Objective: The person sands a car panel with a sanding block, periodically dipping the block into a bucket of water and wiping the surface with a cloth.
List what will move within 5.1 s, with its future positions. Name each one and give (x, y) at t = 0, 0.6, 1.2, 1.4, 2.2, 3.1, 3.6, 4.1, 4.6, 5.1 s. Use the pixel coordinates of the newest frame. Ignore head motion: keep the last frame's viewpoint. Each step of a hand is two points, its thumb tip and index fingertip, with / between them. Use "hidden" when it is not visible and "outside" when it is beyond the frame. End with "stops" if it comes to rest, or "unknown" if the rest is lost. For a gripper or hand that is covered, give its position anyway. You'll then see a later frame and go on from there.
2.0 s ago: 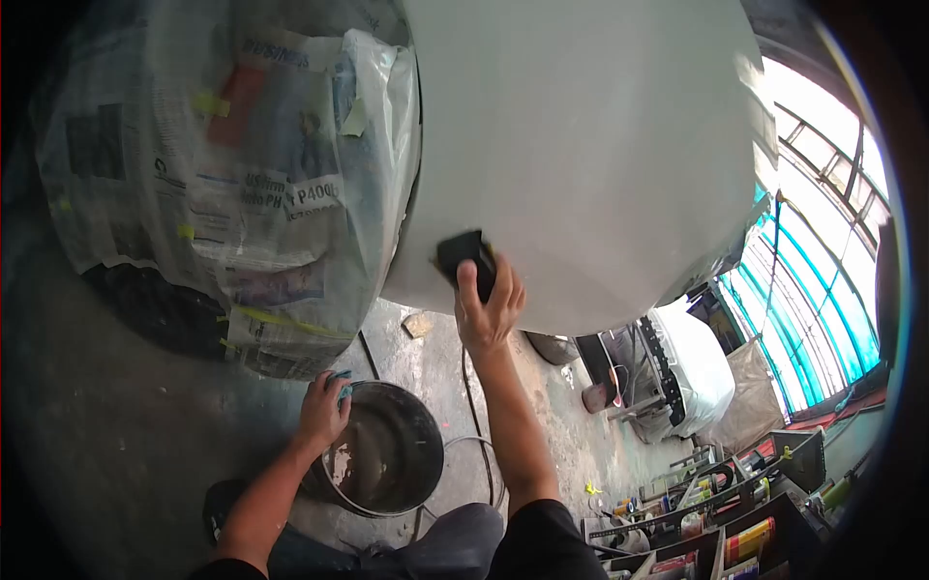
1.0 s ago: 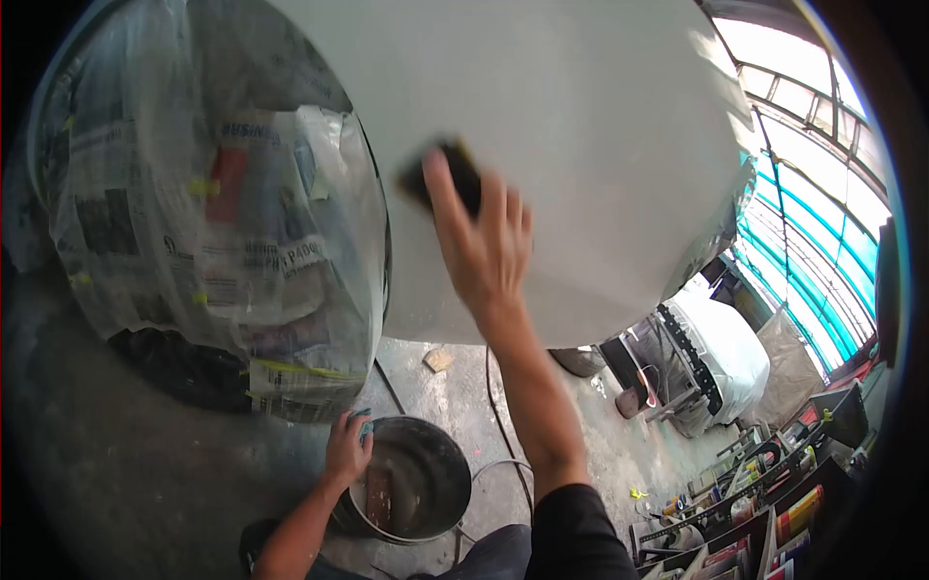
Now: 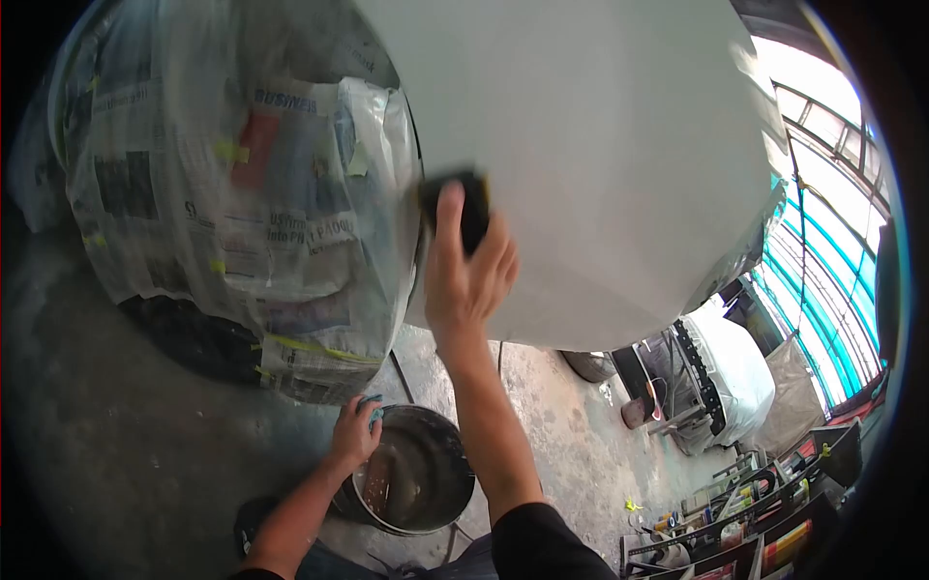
black sanding block with sandpaper: (459, 213) (477, 236) (483, 63) (489, 250) (459, 233) (458, 288) (474, 234) (488, 122) (456, 36) (478, 219)
right hand: (454, 228)/(451, 191) (476, 250)/(468, 220) (492, 109)/(462, 49) (490, 240)/(464, 218) (459, 243)/(442, 212) (450, 294)/(443, 275) (475, 244)/(462, 213) (491, 146)/(456, 89) (458, 60)/(414, 3) (473, 233)/(467, 202)

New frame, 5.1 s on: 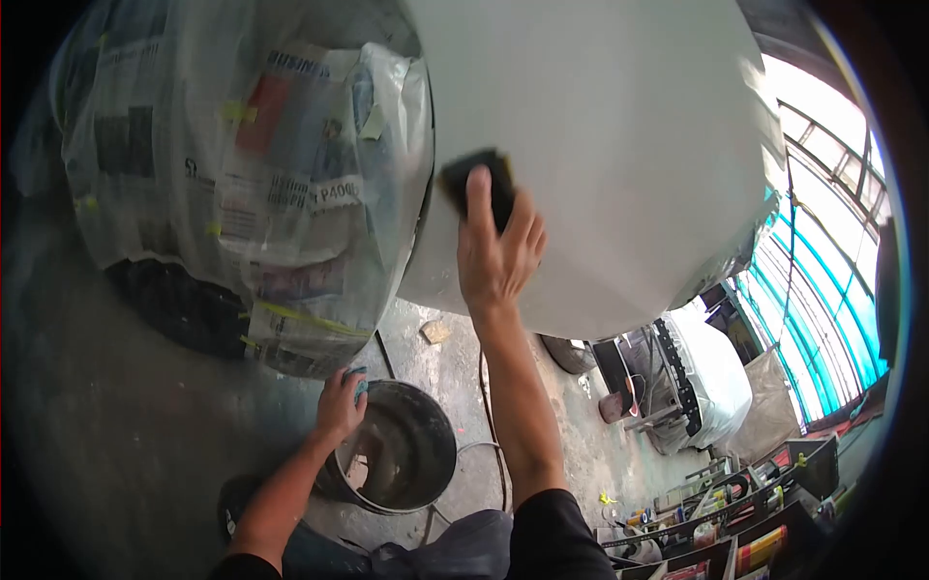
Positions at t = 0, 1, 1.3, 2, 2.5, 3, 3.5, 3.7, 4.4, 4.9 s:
black sanding block with sandpaper: (485, 193) (490, 260) (513, 87) (474, 279) (417, 412) (409, 420) (397, 431) (389, 433) (391, 434) (349, 430)
blue cloth: (359, 384) (357, 385) (358, 385) (358, 386) (372, 356) (505, 34) (532, 292) (627, 295) (602, 244) (664, 157)
left hand: (363, 394)/(361, 376) (361, 394)/(359, 376) (362, 393)/(360, 376) (362, 395)/(360, 375) (381, 355)/(375, 330) (517, 67)/(514, 9) (507, 313)/(528, 305) (608, 304)/(620, 302) (577, 236)/(589, 252) (660, 154)/(680, 165)
right hand: (478, 207)/(478, 174) (490, 255)/(476, 231) (512, 118)/(490, 62) (472, 292)/(459, 270) (405, 426)/(419, 399) (404, 434)/(416, 402) (395, 446)/(399, 412) (386, 447)/(387, 415) (389, 452)/(390, 420) (352, 437)/(346, 417)

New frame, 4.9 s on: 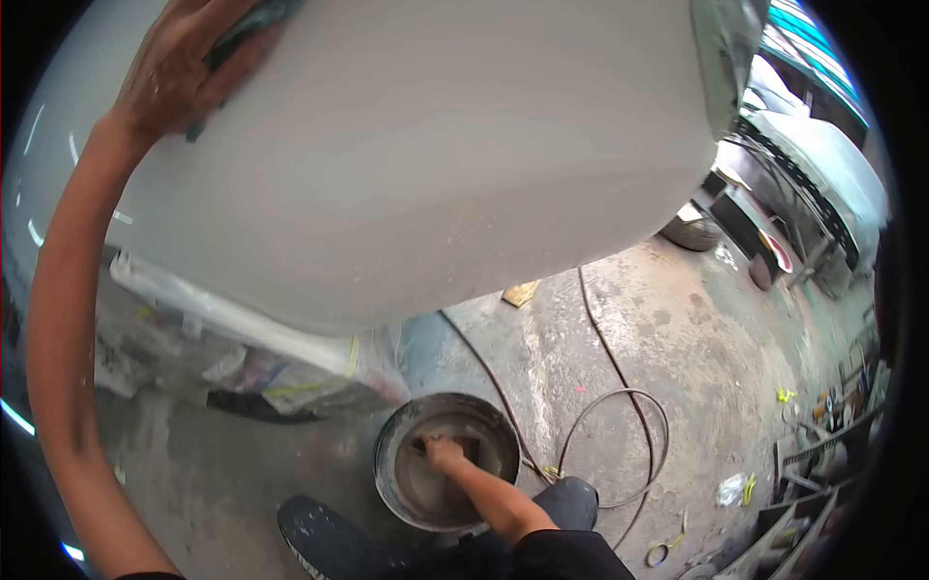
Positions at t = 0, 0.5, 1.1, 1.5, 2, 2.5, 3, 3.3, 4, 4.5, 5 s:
black sanding block with sandpaper: (425, 445) (434, 450) (458, 422) (476, 256) (555, 210) (653, 175) (616, 176) (588, 178) (363, 212) (430, 211) (573, 194)
blue cloth: (250, 29) (257, 38) outside outside outside outside outside outside outside outside outside
left hand: (258, 27)/outside (264, 31)/outside (262, 35)/outside outside outside outside outside outside outside outside outside
right hand: (428, 451)/(421, 434) (426, 461)/(437, 441) (454, 413)/(482, 423) (444, 254)/(514, 262) (528, 205)/(604, 211) (606, 166)/(674, 187) (581, 173)/(655, 193) (551, 175)/(631, 183) (368, 235)/(381, 211) (425, 221)/(483, 206) (546, 200)/(622, 204)

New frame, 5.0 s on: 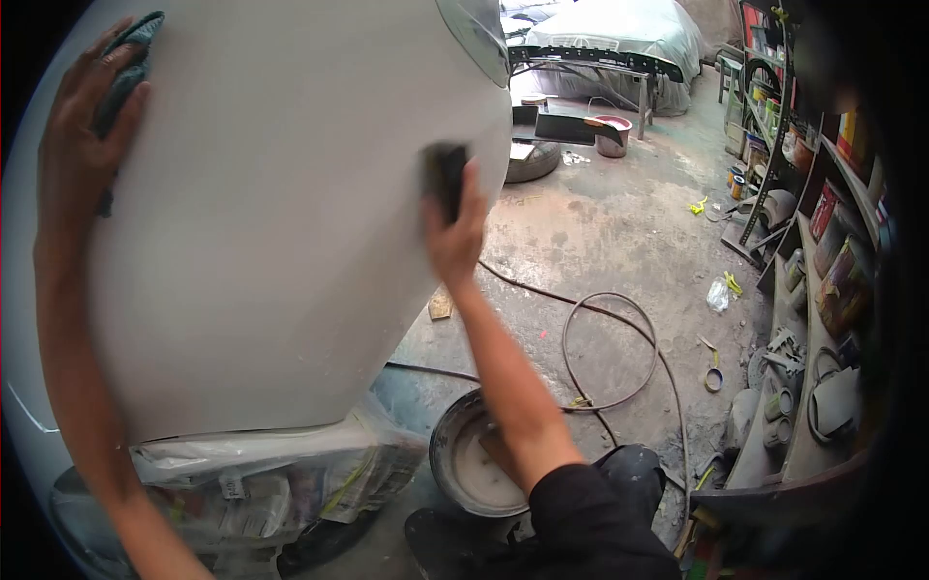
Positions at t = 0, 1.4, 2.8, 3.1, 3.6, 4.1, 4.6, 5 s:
black sanding block with sandpaper: (446, 181) (353, 303) (455, 230) (393, 322) (417, 292) (486, 325) (525, 345) (538, 337)
blue cloth: (128, 70) (120, 96) (105, 120) (128, 118) (171, 118) (221, 122) (482, 295) (511, 426)
left hand: (128, 83)/(134, 44) (132, 83)/(135, 36) (138, 94)/(135, 56) (150, 79)/(141, 48) (147, 87)/(141, 51) (191, 145)/(203, 96) (428, 314)/(436, 311) (481, 459)/(491, 439)
right hand: (431, 197)/(480, 165) (360, 309)/(385, 278) (435, 238)/(481, 220) (400, 290)/(447, 268) (400, 301)/(448, 279) (488, 318)/(497, 318) (528, 338)/(532, 337) (554, 331)/(531, 331)

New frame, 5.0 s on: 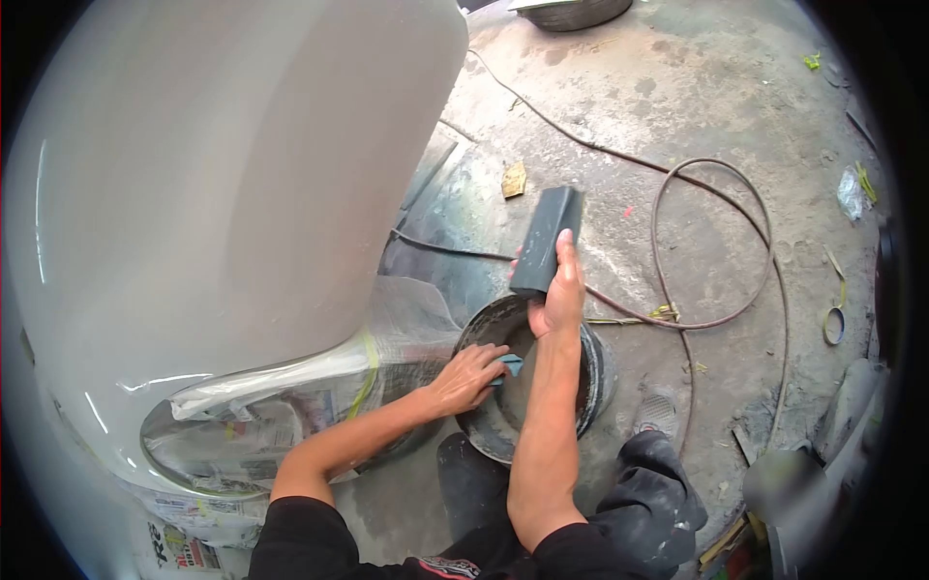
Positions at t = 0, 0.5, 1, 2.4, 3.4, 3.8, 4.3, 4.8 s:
black sanding block with sandpaper: (547, 241) (484, 263) (462, 268) (339, 280) (414, 165) (407, 197) (433, 153) (416, 122)
blue cloth: (504, 365) (513, 367) (523, 368) stops
left hand: (490, 391)/(504, 369) (368, 203)/(370, 128) (331, 304)/(343, 244) (107, 242)/(76, 211) (102, 240)/(80, 205) stops
right hand: (569, 233)/(540, 231) (511, 249)/(469, 259) (459, 262)/(478, 246) (336, 282)/(363, 250) (387, 177)/(444, 151) (383, 211)/(435, 188) (415, 156)/(463, 140) (390, 138)/(446, 107)

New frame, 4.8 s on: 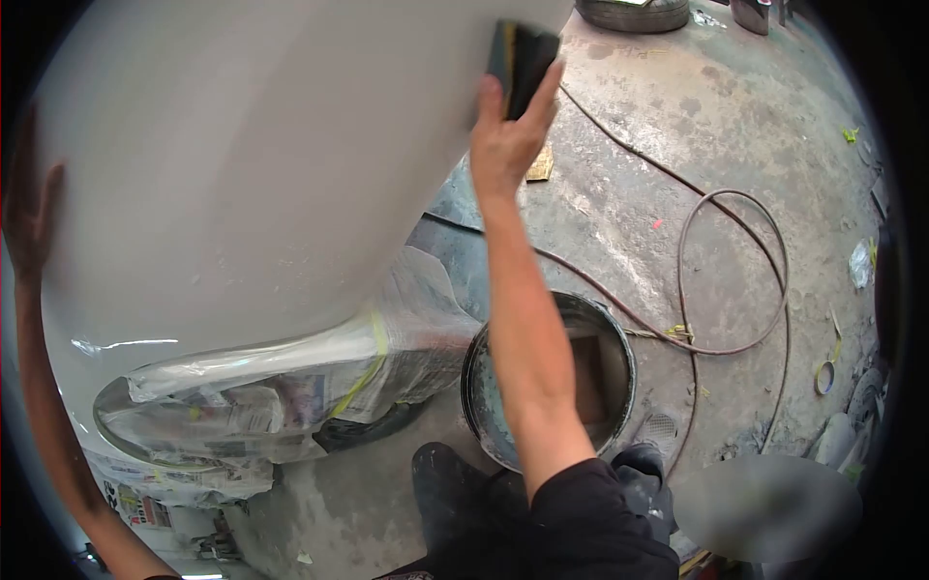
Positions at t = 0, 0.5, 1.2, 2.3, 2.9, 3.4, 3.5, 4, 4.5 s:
black sanding block with sandpaper: (520, 70) (486, 93) (498, 116) (453, 38) (352, 248) (344, 264) (382, 171) (376, 121) (407, 64)
right hand: (484, 78)/(557, 65) (442, 118)/(524, 89) (464, 129)/(532, 114) (413, 67)/(493, 17) (362, 261)/(385, 225) (356, 273)/(377, 231) (383, 201)/(409, 156) (378, 150)/(402, 103) (374, 98)/(446, 38)

